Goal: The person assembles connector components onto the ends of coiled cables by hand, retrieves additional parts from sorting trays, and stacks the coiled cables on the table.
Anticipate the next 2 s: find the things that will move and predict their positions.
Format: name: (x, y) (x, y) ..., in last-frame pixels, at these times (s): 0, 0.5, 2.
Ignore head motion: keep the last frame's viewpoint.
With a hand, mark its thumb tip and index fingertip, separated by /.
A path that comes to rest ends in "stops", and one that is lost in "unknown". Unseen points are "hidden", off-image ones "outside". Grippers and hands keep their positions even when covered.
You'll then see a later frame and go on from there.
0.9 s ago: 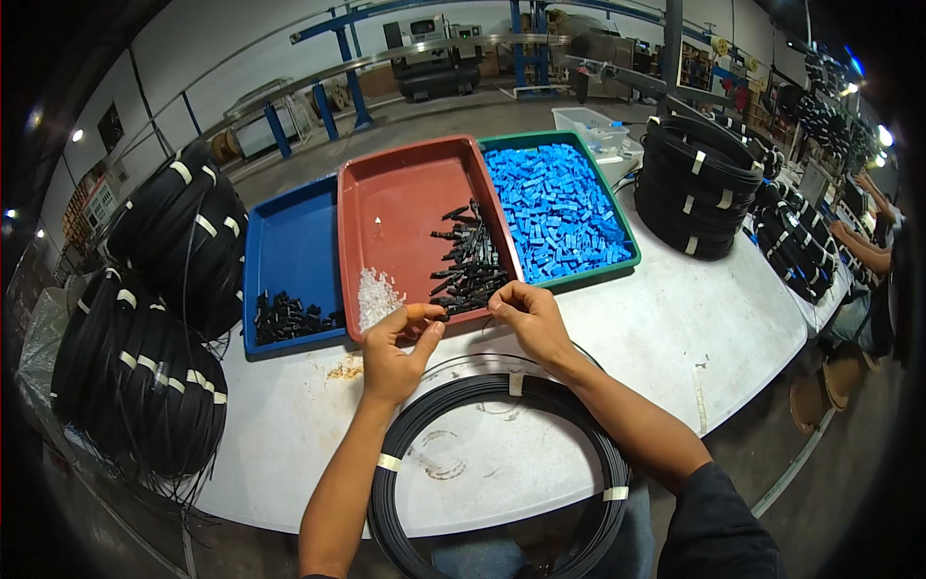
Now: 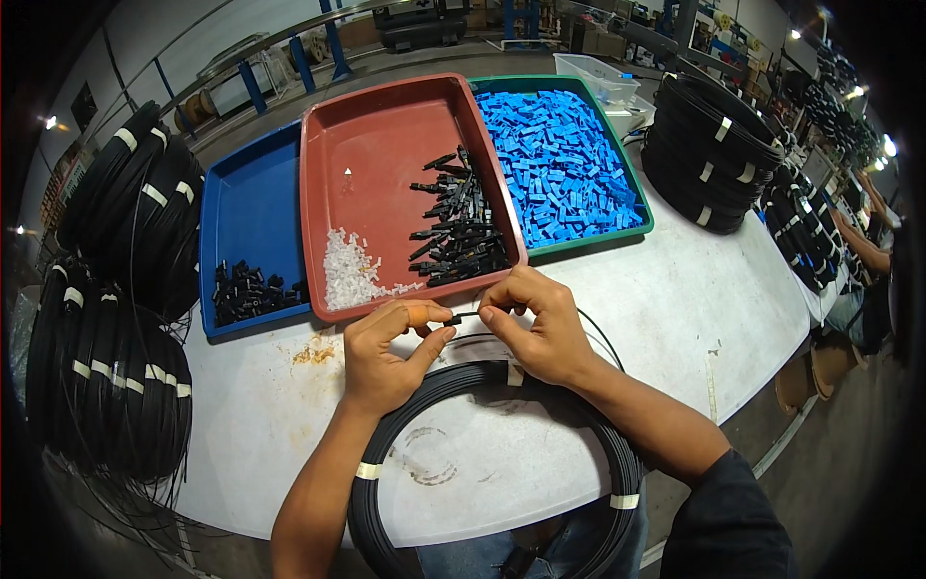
left hand: (449, 332)/(443, 314) (449, 332)/(441, 313) (457, 348)/(452, 346)

